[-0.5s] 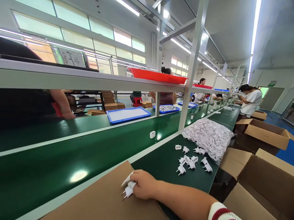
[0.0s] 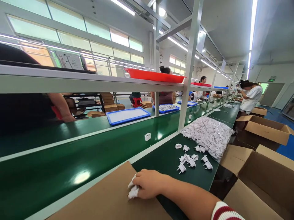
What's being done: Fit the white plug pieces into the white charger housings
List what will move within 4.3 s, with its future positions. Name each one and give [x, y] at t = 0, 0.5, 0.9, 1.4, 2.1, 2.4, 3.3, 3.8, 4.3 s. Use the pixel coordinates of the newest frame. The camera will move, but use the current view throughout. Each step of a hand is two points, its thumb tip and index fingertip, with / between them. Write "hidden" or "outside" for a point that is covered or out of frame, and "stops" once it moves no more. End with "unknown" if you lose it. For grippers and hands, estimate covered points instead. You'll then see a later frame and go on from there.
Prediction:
white charger housing: [147, 137] [147, 137] [147, 137] [132, 142] outside outside outside outside [69, 197]
white plug piece: [133, 193] [133, 194] [128, 199] [129, 184] [116, 203] [118, 202] [101, 214] [108, 207] [79, 183]
right hand: [134, 198]/[129, 192] [132, 198]/[125, 195] [125, 201]/[123, 198] [122, 196]/[126, 193] [129, 178]/[132, 174] [130, 181]/[132, 175] [135, 183]/[122, 190] [134, 185]/[126, 190] [125, 189]/[124, 179]

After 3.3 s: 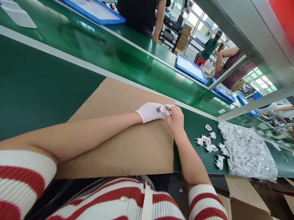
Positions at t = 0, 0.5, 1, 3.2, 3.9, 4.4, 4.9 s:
white charger housing: [162, 111] [163, 112] [155, 87] [21, 9] stops
white plug piece: [166, 111] [167, 112] [157, 85] outside stops
left hand: [167, 117]/[164, 115] [166, 116]/[163, 114] [158, 91]/[156, 92] unknown
right hand: [171, 116]/[164, 112] [170, 116]/[165, 114] [164, 113]/[166, 108] [166, 118]/[164, 112] [165, 118]/[161, 114] [166, 118]/[163, 114] [165, 120]/[162, 116]

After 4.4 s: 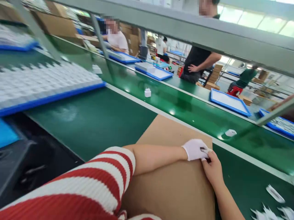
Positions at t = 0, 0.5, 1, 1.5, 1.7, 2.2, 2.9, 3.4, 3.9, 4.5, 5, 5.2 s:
white charger housing: [231, 133] [231, 133] [231, 133] [231, 133] [231, 133] [231, 133] [213, 128] [230, 179] [217, 165] [205, 155] [176, 112] [176, 111]
white plug piece: hidden hidden hidden hidden [241, 167] [249, 174] [257, 180] [262, 196] [222, 166] [211, 157] [178, 108] [179, 108]
left hand: [208, 156]/[205, 153] [209, 158]/[206, 157] [208, 156]/[211, 151] [205, 156]/[208, 154] [205, 157]/[208, 154] [197, 143]/[201, 137] [197, 123]/[197, 121] [199, 159]/[200, 151] [204, 158]/[200, 153] [204, 150]/[200, 146] [183, 112]/[178, 106] [191, 116]/[185, 105]
right hand: [202, 157]/[198, 150] [200, 159]/[197, 153] [203, 158]/[201, 150] [247, 170]/[246, 162] [239, 168]/[239, 163] [218, 157]/[219, 152] [207, 149]/[208, 149] [207, 149]/[208, 146] [208, 157]/[202, 152] [210, 151]/[213, 140] [248, 200]/[258, 194] [241, 185]/[244, 177]

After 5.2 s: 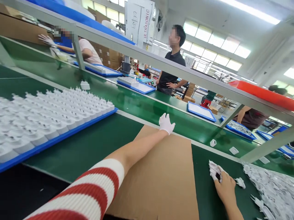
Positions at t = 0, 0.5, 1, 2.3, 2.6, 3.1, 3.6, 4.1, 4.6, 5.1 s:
white charger housing: [213, 143] [213, 143] [213, 143] [199, 136] [184, 149] [182, 148] [180, 148] [183, 147] [185, 149] [184, 150]
white plug piece: hidden hidden [213, 158] [198, 160] [194, 155] [191, 153] [194, 150] [196, 151] [190, 148] [189, 149]
white plug piece: [214, 173] [216, 179] stops
left hand: [175, 124]/[169, 115] [186, 157]/[186, 147] [184, 158]/[188, 155] [193, 139]/[192, 137] [181, 153]/[178, 152] [183, 147]/[183, 146] [172, 131]/[166, 118] [183, 152]/[182, 148] [187, 156]/[183, 153] [185, 155]/[184, 152]
right hand: [215, 175]/[218, 168] [207, 157]/[205, 151] [204, 163]/[203, 156] [186, 160]/[187, 155] [185, 154]/[184, 147] [184, 155]/[182, 152] [188, 151]/[186, 153] [190, 149]/[191, 148] [189, 152]/[184, 147] [190, 156]/[185, 153]

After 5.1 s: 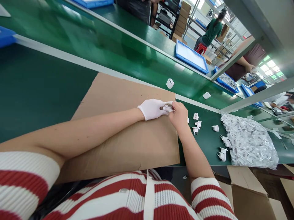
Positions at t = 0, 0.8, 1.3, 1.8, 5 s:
white charger housing: [164, 108] [149, 87] [135, 67] stops
white plug piece: [169, 108] [150, 82] [135, 60] stops
white charger housing: [170, 83] [170, 83] [172, 85] [174, 113] hidden
white plug piece: hidden [189, 115] [175, 116] [179, 109] hidden
left hand: [168, 112]/[167, 109] [162, 71]/[151, 59] [164, 86]/[168, 82] [167, 111]/[167, 107] unknown
right hand: [173, 112]/[167, 109] [180, 115]/[181, 110] [166, 114]/[167, 108] [173, 106]/[173, 102] [177, 104]/[178, 103]

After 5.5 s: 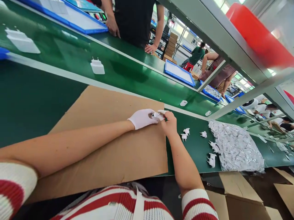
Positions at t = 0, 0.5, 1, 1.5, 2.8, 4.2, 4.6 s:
white charger housing: [153, 116] [153, 116] [149, 104] hidden [110, 76] [110, 76] hidden
white plug piece: [158, 116] [156, 115] [153, 102] hidden [109, 71] [109, 71] hidden
white charger housing: [184, 103] [184, 103] [184, 103] [184, 103] [156, 115] [161, 114] [154, 90]
white plug piece: [187, 131] [187, 131] [182, 126] [178, 122] [164, 116] [159, 115] [149, 88]
left hand: [158, 122]/[155, 118] [158, 120]/[157, 117] [153, 107]/[149, 106] [148, 84]/[138, 70] [158, 121]/[158, 117] [156, 120]/[155, 118] [149, 92]/[146, 94]
right hand: [160, 117]/[157, 113] [162, 121]/[157, 120] [175, 122]/[176, 114] [179, 124]/[176, 120] [165, 118]/[164, 113] [161, 120]/[156, 115] [180, 136]/[180, 130]

